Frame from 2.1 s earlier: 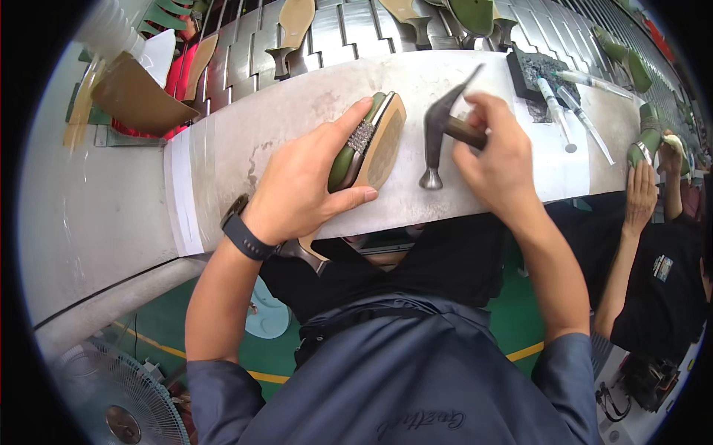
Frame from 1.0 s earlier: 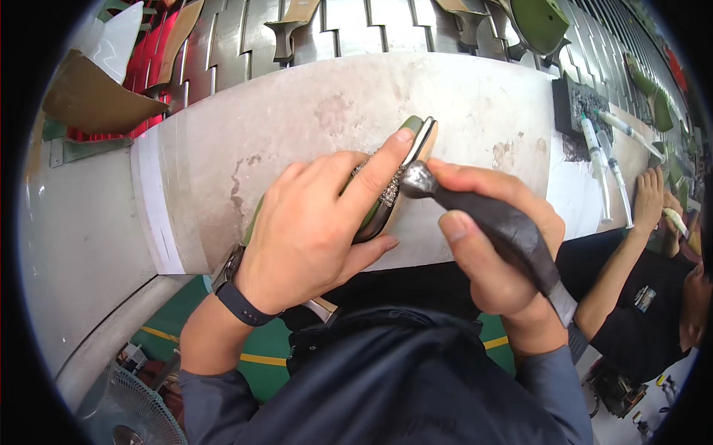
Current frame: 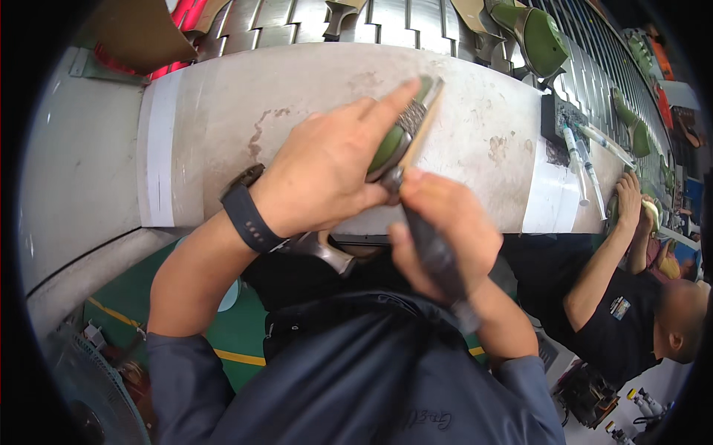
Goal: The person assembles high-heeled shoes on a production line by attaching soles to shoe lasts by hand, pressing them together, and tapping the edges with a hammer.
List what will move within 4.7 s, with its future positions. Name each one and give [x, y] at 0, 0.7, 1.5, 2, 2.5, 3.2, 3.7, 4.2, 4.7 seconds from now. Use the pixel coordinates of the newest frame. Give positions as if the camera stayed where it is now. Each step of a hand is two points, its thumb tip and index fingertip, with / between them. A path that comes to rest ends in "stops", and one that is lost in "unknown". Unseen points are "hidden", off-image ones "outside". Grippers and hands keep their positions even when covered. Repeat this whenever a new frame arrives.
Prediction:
cobbler's hammer: [435, 254] [410, 251] [494, 194] [502, 119] [494, 97] [630, 373] [461, 316] [419, 211] [409, 196]
soled high-heeled shoe on green last: [379, 165] [350, 160] [353, 161] [377, 150] [353, 96] [358, 230] [284, 213] [276, 154] [272, 148]
left hand: [382, 180]/[412, 78] [357, 157]/[348, 104] [384, 151]/[365, 85] [398, 155]/[377, 79] [393, 114]/outside [440, 248]/[515, 113] [384, 287]/[293, 242] [344, 222]/[288, 176] [348, 226]/[299, 180]
right hand: [404, 215]/[411, 186] [370, 237]/[373, 206] [453, 185]/[456, 154] [446, 112]/[445, 91] [472, 74]/[464, 71] [562, 428]/[604, 306] [407, 317]/[404, 285] [388, 199]/[377, 186] [387, 188]/[372, 169]

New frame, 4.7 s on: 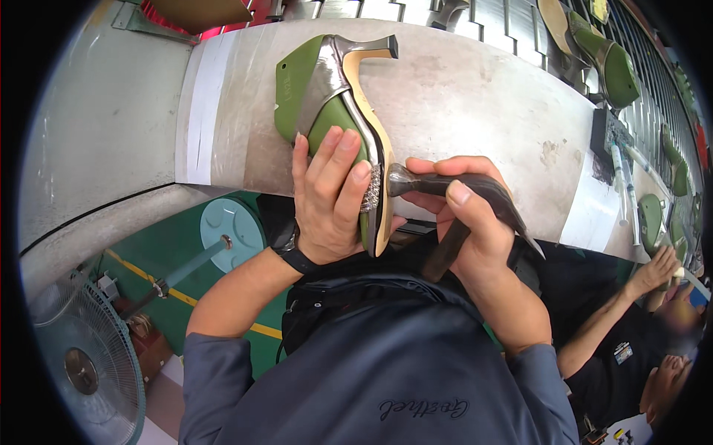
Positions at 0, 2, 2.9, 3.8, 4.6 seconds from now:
cobbler's hammer: [472, 194] [437, 323] [456, 206] [473, 55] [408, 28]
left hand: [403, 213]/[367, 159] [395, 203]/[349, 155] [362, 206]/[336, 170] [326, 190]/[297, 81] unknown
right hand: [452, 182]/[439, 160] [390, 304]/[380, 279] [411, 222]/[426, 171] [437, 24]/[418, 32] [361, 8]/[360, 29]

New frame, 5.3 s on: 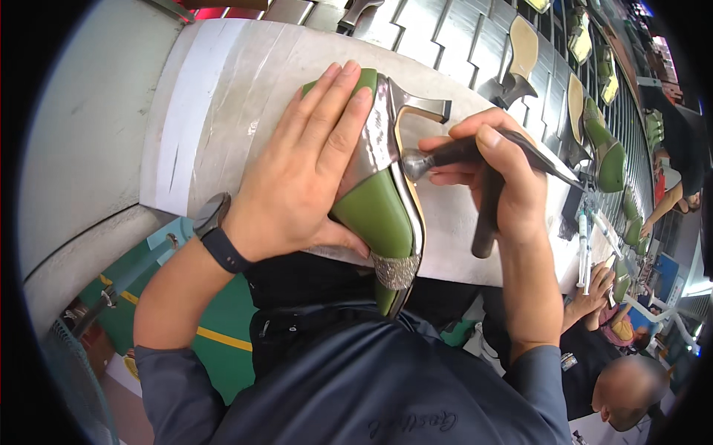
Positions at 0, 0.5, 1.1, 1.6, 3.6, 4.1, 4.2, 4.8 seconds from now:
cobbler's hammer: [494, 149] [517, 137] [489, 192] [487, 183] stops
soled high-heeled shoe on green last: [373, 189] [366, 185] [377, 180] [501, 6] stops
green last with metallic shoe upper: [539, 4] [539, 4] [539, 4] [539, 4] [550, 3] outside [602, 10] [232, 109]
tan sole with heel: [521, 56] [521, 56] [521, 56] [521, 56] outside [603, 10] [628, 58] [430, 156]
left hand: [356, 234]/[370, 84] [350, 230]/[361, 81] [375, 217]/[426, 184] [398, 171]/[400, 137] [435, 153]/[454, 111] [436, 151]/[467, 96] [442, 150]/[482, 94] [238, 123]/[250, 72]
right hand: [486, 121]/[456, 126] [503, 106]/[477, 107] [496, 226]/[504, 189] [510, 33]/[529, 22] outside [586, 11]/[595, 20] [615, 49]/[596, 42] [449, 130]/[415, 127]

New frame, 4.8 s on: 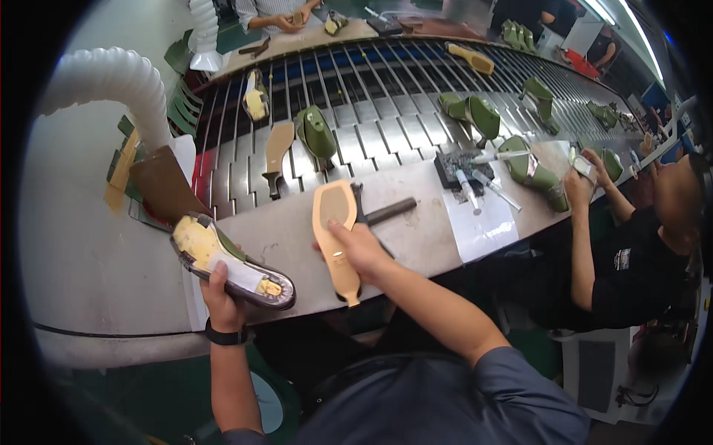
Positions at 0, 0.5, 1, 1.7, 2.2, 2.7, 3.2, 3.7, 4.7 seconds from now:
green last with metallic shoe upper: [231, 265] [260, 283] [259, 285] [251, 257] [263, 254] [229, 290] [207, 298] [208, 300] [196, 307]
tan sole with heel: [338, 236] [329, 219] [329, 219] [345, 228] [395, 282] [304, 302] [282, 306] [279, 311] [272, 322]
left hand: [231, 263]/[229, 243] [243, 280]/[254, 257] [240, 283]/[252, 255] [268, 279]/[257, 236] [207, 254]/[223, 195] [213, 261]/[246, 219] [259, 321]/[256, 241] [256, 326]/[253, 248] [226, 302]/[243, 255]
right hand: [334, 216]/[323, 228] [343, 193]/[353, 177] [339, 226]/[333, 234] [374, 266]/[377, 262] [386, 302]/[381, 297] [296, 315]/[290, 320] [285, 325]/[280, 326] [284, 331]/[278, 333] [277, 338]/[273, 341]

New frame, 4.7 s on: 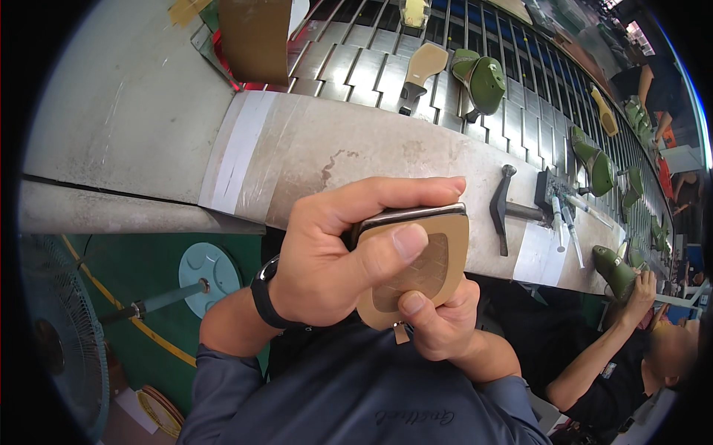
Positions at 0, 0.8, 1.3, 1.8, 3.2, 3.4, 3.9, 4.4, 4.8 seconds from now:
green last with metallic shoe upper: [359, 231] [385, 220] [392, 212] [347, 208] [299, 168] [337, 188] [344, 141] [324, 158] [332, 208]
tan sole with heel: [410, 273] [441, 229] [454, 206] [395, 255] [343, 159] [378, 166] [311, 156] [365, 181] [359, 209]
left hand: [421, 248]/[441, 185] [419, 116]/[466, 126] [431, 127]/[459, 97] [363, 219]/[383, 171] [331, 49]/[364, 44] [362, 50]/[388, 41] [306, 55]/[345, 39] [316, 62]/[383, 81] [273, 120]/[327, 136]
right hand: [400, 290]/[385, 289] [453, 227]/[416, 221] [470, 192]/[428, 198] [422, 265]/[405, 279] [360, 163]/[358, 188] [383, 168]/[371, 193] [318, 173]/[324, 201] [386, 122]/[392, 103] [413, 267]/[414, 234]

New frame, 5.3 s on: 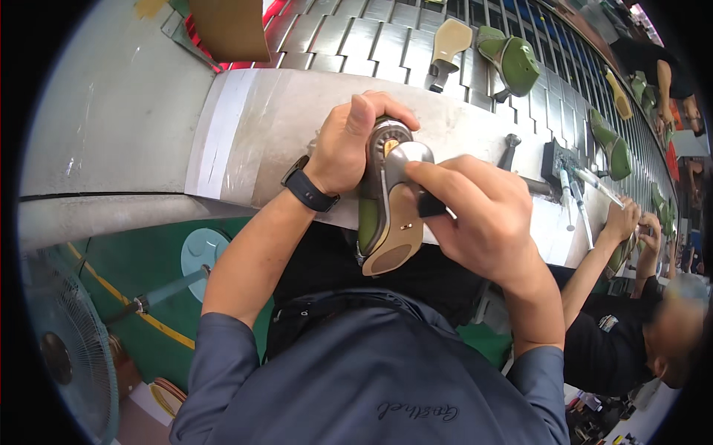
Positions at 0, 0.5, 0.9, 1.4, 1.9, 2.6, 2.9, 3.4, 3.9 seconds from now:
green last with metallic shoe upper: [377, 189] [365, 195] [353, 189] [384, 177] [393, 180] [394, 180] stops
tan sole with heel: [399, 214] [392, 208] [377, 197] [417, 192] [427, 184] stops
left hand: [355, 97]/[410, 123] [376, 101]/[414, 129] [378, 91]/[393, 107] [418, 79]/[426, 101] [429, 81]/[428, 102] [430, 89]/[426, 105] [426, 88]/[427, 100] [433, 88]/[432, 99] [435, 90]/[428, 99]
right hand: [419, 190]/[408, 154] [414, 179]/[404, 149] [400, 136]/[397, 113] [417, 117]/[435, 123] [422, 115]/[441, 111] [410, 136]/[416, 136] [413, 135]/[414, 131] [420, 146]/[420, 133] [412, 144]/[414, 128]

